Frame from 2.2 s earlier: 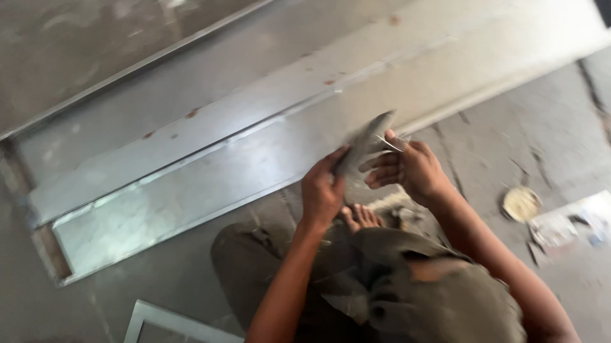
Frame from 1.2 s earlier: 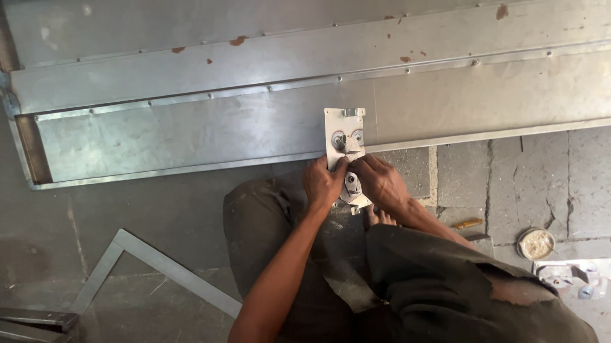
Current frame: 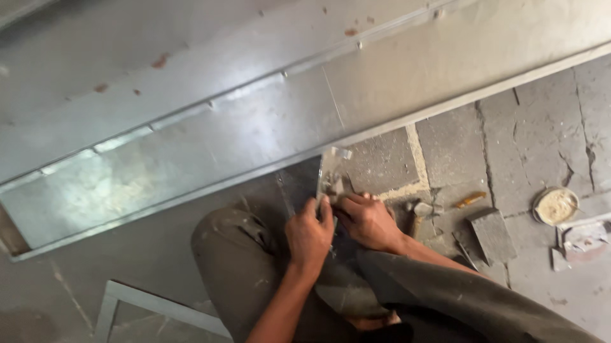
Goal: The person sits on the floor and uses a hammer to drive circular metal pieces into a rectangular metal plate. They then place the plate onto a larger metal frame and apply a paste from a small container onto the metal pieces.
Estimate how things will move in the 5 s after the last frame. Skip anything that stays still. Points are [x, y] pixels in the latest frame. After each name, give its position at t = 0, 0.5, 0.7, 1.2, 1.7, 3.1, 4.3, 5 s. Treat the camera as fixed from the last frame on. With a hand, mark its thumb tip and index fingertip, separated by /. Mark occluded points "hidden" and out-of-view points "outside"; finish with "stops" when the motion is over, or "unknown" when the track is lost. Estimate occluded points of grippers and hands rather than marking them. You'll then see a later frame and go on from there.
rectangular metal lock plate with round discs: [329, 189] [330, 183] [334, 186] [337, 187] [334, 184] [360, 150] [367, 153] [371, 149]
thin metal pin: hidden [355, 207] [356, 208] [368, 204] [360, 203] hidden hidden hidden
left hand: [326, 199]/[321, 210] [329, 191]/[323, 200] [332, 189]/[327, 194] [336, 188]/[329, 195] [331, 188]/[326, 195] [354, 198]/[346, 175] [357, 198]/[351, 172] [361, 195]/[356, 181]
right hand: [339, 215]/[336, 204] [342, 207]/[337, 195] [347, 207]/[341, 193] [355, 208]/[347, 198] [353, 205]/[346, 193] [361, 189]/[363, 186] [376, 197]/[369, 183] [383, 199]/[376, 186]

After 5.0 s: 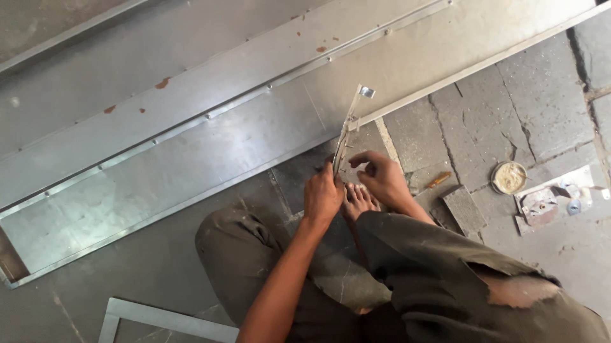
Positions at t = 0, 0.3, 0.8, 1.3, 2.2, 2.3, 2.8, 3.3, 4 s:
rectangular metal lock plate with round discs: [346, 133] [347, 132] [308, 133] [303, 156] [321, 150] [330, 147] [330, 138] [326, 144] [297, 156]
left hand: [340, 175]/[335, 164] [342, 176]/[335, 159] [317, 183]/[311, 172] [299, 159]/[305, 153] [310, 161]/[311, 155] [321, 159]/[324, 158] [321, 151]/[314, 159] [317, 147]/[310, 150] [273, 167]/[257, 161]
right hand: [360, 177]/[353, 167] [353, 166]/[352, 167] [375, 182]/[368, 173] [401, 164]/[397, 156] [420, 184]/[425, 165] [398, 157]/[404, 133] [338, 148]/[339, 142] [332, 147]/[333, 146] [344, 200]/[342, 184]

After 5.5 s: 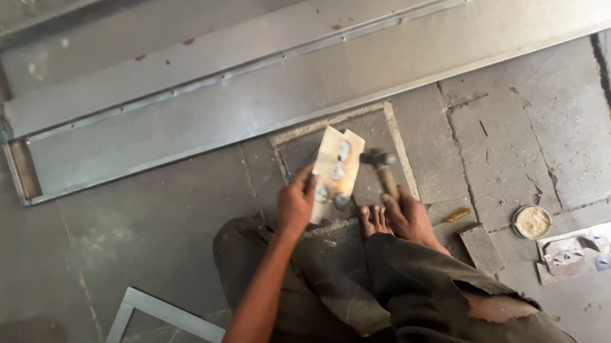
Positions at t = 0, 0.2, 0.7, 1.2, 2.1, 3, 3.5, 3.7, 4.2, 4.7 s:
rectangular metal lock plate with round discs: [335, 174] [271, 149] [298, 113] [332, 151] [333, 161] [336, 156] [336, 158] [333, 154] [329, 155] [335, 157]
ball-peen hammer with wooden handle: [386, 178] [395, 173] [358, 185] [404, 176] [368, 181] [415, 179] [392, 192] [390, 189] [359, 176] [349, 163]
left hand: [315, 180]/[312, 166] [255, 159]/[248, 146] [288, 150]/[284, 136] [340, 168]/[333, 144] [347, 178]/[333, 135] [349, 172]/[333, 130] [351, 168]/[332, 127] [347, 169]/[332, 129] [297, 175]/[286, 169] [300, 170]/[284, 169]
right hand: [383, 199]/[389, 204] [387, 193]/[394, 191] [356, 211]/[357, 207] [410, 204]/[419, 168] [375, 204]/[368, 175] [411, 197]/[420, 170] [385, 218]/[384, 188] [385, 218]/[383, 189] [369, 204]/[368, 175] [355, 182]/[348, 155]

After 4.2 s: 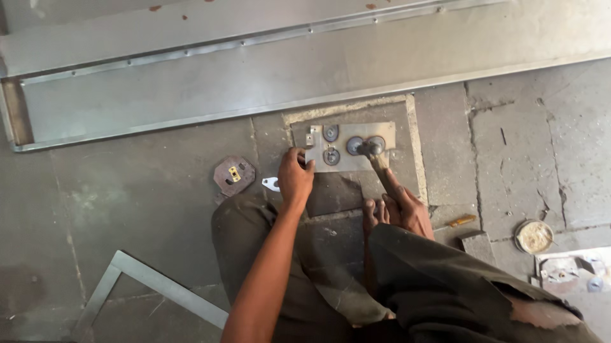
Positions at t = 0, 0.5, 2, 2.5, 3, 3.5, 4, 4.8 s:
rectangular metal lock plate with round discs: [349, 147] [355, 149] [313, 164] [356, 163] [341, 160] [345, 163] [344, 163] [348, 169]
ball-peen hammer with wooden handle: [384, 171] [373, 157] [374, 234] [377, 227] [380, 221] [421, 193] [410, 178] [374, 163]
dark steel anvil block: hidden hidden [425, 181] [403, 161] [382, 166] stops
left hand: [313, 162]/[303, 153] [318, 157]/[301, 153] [306, 186]/[301, 135] [359, 182]/[349, 153] [330, 164]/[322, 162] [334, 165]/[325, 168] [335, 170]/[323, 174] [338, 171]/[324, 172]
right hand: [388, 200]/[393, 171] [374, 177]/[373, 149] [412, 201]/[436, 172] [342, 207]/[351, 160] [391, 218]/[401, 195] [421, 227]/[433, 193] [397, 201]/[398, 174] [382, 189]/[377, 157]

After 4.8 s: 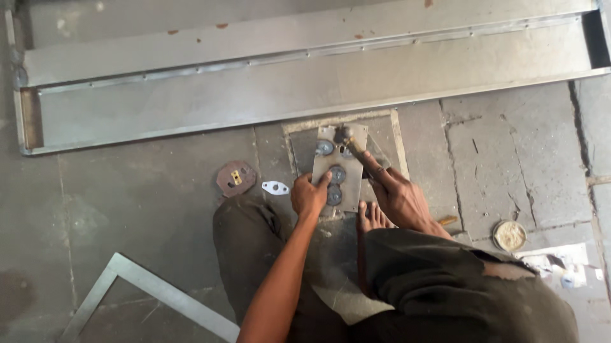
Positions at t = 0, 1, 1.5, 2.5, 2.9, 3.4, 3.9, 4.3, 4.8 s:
rectangular metal lock plate with round discs: [339, 169] [342, 175] [337, 178] [343, 171] [344, 173] [346, 172] [335, 136] stops
ball-peen hammer with wooden handle: [364, 158] [422, 167] [410, 170] [418, 159] [393, 157] [427, 162] [431, 149] [399, 159] [395, 162]
left hand: [331, 169]/[317, 173] [343, 158]/[328, 158] [346, 165]/[332, 153] [349, 157]/[333, 148] [350, 155]/[334, 148] [350, 154]/[333, 145] [328, 171]/[344, 153] stops
right hand: [373, 178]/[368, 148] [424, 197]/[434, 164] [416, 199]/[419, 165] [421, 189]/[423, 157] [403, 182]/[400, 151] [429, 189]/[435, 159] [427, 183]/[441, 152] [406, 184]/[409, 156] [402, 188]/[405, 159]

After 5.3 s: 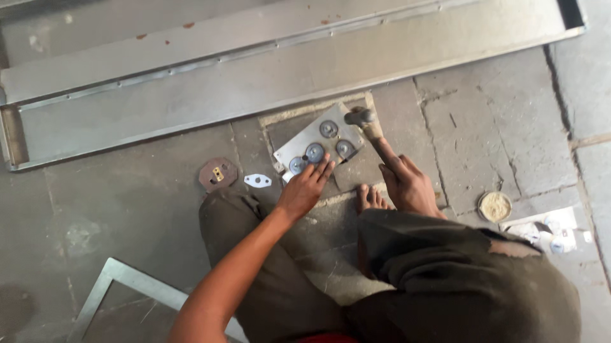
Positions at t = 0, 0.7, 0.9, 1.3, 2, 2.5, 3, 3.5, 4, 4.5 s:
rectangular metal lock plate with round discs: [318, 146] [319, 152] [315, 166] [314, 169] [329, 141] [325, 136] [316, 147] [313, 147] [330, 131] [331, 146]
ball-peen hammer with wooden handle: [379, 142] [401, 159] [388, 148] [366, 150] [418, 176] [392, 153] [377, 145] [368, 157] [368, 147] [388, 166]
left hand: [315, 186]/[331, 164] [303, 188]/[326, 173] [297, 199]/[323, 187] [302, 200]/[323, 186] [302, 155]/[288, 149] [322, 147]/[317, 152] [306, 155]/[303, 150] [304, 153]/[299, 151] [321, 143]/[312, 152] [331, 157]/[325, 160]
right hand: [383, 171]/[380, 151] [406, 195]/[411, 164] [389, 178]/[392, 147] [375, 173]/[369, 145] [413, 194]/[426, 169] [400, 176]/[406, 147] [384, 175]/[386, 142] [380, 181]/[371, 152] [377, 180]/[372, 151] [393, 194]/[394, 163]

